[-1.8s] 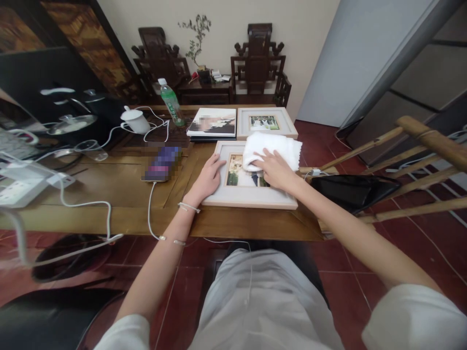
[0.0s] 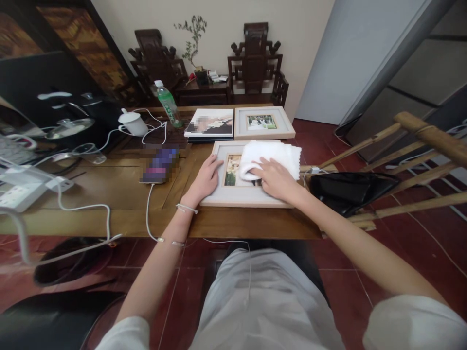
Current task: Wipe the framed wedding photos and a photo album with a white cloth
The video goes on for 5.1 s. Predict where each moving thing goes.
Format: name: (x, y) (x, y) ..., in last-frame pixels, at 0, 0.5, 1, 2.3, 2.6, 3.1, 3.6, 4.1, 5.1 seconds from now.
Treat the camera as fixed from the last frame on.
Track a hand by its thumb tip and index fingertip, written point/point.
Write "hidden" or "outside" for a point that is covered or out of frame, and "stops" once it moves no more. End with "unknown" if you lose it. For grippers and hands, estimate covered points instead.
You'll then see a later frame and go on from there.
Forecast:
white cloth: (271, 159) (269, 179) (271, 161) (269, 159) (268, 161) (267, 160) (271, 154) (264, 168) (262, 181)
right hand: (264, 178)/(248, 172) (261, 199)/(244, 193) (268, 180)/(248, 175) (263, 177)/(248, 171) (263, 179)/(245, 176) (263, 175)/(244, 169) (261, 170)/(247, 165) (260, 185)/(238, 178) (262, 199)/(234, 199)

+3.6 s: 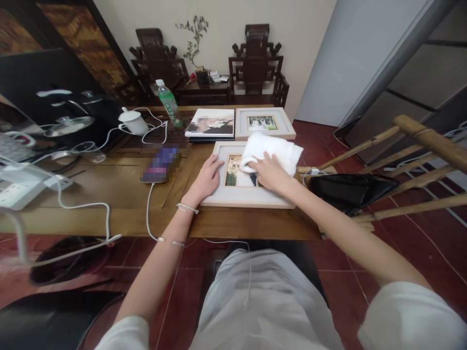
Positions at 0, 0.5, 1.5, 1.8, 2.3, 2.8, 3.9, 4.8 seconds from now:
white cloth: (271, 155) (265, 169) (262, 181) (259, 180) (260, 163) (255, 171) (251, 175) (249, 183)
right hand: (262, 171)/(248, 165) (261, 185)/(238, 178) (263, 200)/(235, 200) (260, 199)/(232, 197) (258, 181)/(236, 178) (257, 189)/(234, 187) (256, 191)/(231, 190) (255, 201)/(228, 202)

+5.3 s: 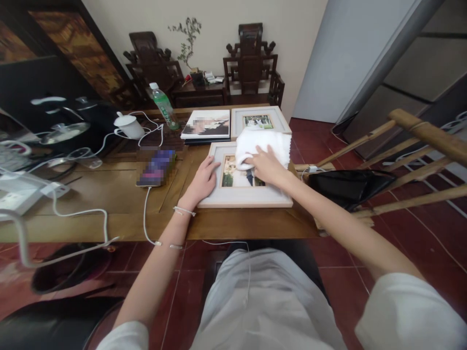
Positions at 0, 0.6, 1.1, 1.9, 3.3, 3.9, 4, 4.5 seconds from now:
white cloth: (263, 149) (257, 170) (255, 159) (273, 145) (264, 164) (261, 152) (263, 145) (257, 187)
right hand: (259, 167)/(243, 164) (269, 184)/(244, 190) (256, 176)/(236, 175) (268, 162)/(253, 157) (264, 183)/(243, 180) (260, 168)/(241, 163) (259, 161)/(243, 155) (258, 206)/(237, 211)

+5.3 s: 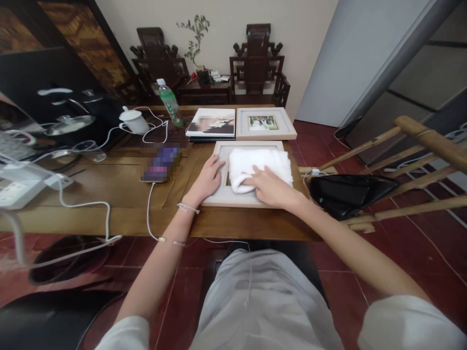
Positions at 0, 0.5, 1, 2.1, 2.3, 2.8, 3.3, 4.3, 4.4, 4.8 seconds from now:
white cloth: (260, 168) (259, 167) (251, 172) (242, 171) (247, 184) (269, 157) (251, 161) (259, 173) (260, 164) (266, 161)
left hand: (219, 172)/(226, 163) (219, 172)/(224, 164) (220, 172)/(226, 164) (215, 156)/(220, 149) (218, 157)/(222, 152) (224, 166)/(225, 160) (224, 168)/(225, 159) (224, 171)/(224, 161) stops
right hand: (261, 186)/(239, 184) (265, 184)/(242, 182) (255, 190)/(232, 190) (245, 189)/(222, 192) (261, 198)/(235, 209) (270, 174)/(249, 172) (251, 177)/(231, 176) (261, 188)/(240, 189) (265, 179)/(243, 179) (262, 180)/(246, 176)

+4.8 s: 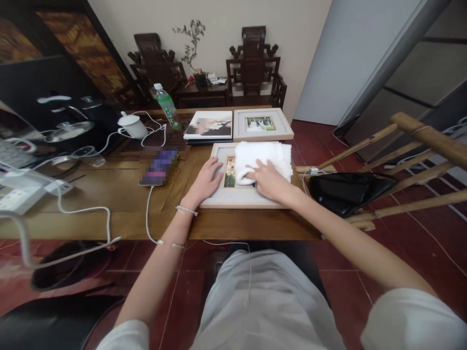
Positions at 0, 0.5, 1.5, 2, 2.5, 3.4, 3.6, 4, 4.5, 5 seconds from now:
white cloth: (263, 161) (263, 168) (271, 166) (271, 158) (271, 166) (258, 180) (264, 160) (263, 158) (265, 162) (246, 162)
left hand: (223, 173)/(223, 165) (222, 173)/(224, 164) (223, 173)/(224, 165) (223, 173)/(225, 165) (223, 173)/(224, 165) (223, 173)/(224, 165) (223, 173)/(223, 164) (224, 173)/(224, 164) (224, 173)/(225, 164) (213, 158)/(218, 149)
right hand: (260, 181)/(243, 177) (262, 184)/(243, 182) (267, 183)/(249, 178) (264, 178)/(250, 171) (266, 184)/(249, 178) (257, 199)/(235, 193) (259, 179)/(243, 172) (258, 179)/(242, 172) (263, 178)/(246, 172) (244, 183)/(224, 180)

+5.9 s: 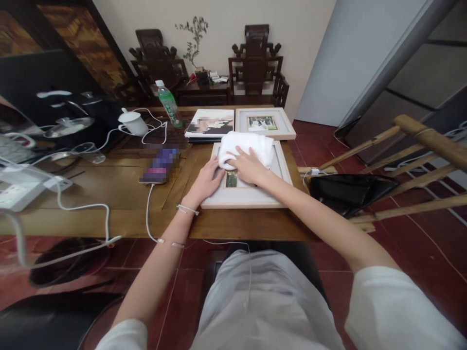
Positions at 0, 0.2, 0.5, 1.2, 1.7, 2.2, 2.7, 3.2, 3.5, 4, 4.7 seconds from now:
white cloth: (247, 151) (249, 149) (275, 147) (246, 180) (251, 146) (289, 168) (276, 146) (261, 192) (267, 154) (268, 179) (267, 148)
left hand: (225, 171)/(228, 164) (225, 171)/(227, 165) (225, 171)/(227, 164) (210, 157)/(220, 149) (225, 167)/(226, 160) (224, 170)/(226, 161) (225, 172)/(227, 164) stops
right hand: (242, 168)/(224, 162) (246, 166)/(230, 162) (273, 162)/(259, 161) (239, 202)/(226, 204) (245, 164)/(237, 164) (284, 186)/(268, 187) (270, 164)/(256, 157) (267, 210)/(241, 215) (265, 171)/(244, 161) (267, 199)/(241, 198) (270, 161)/(247, 156)

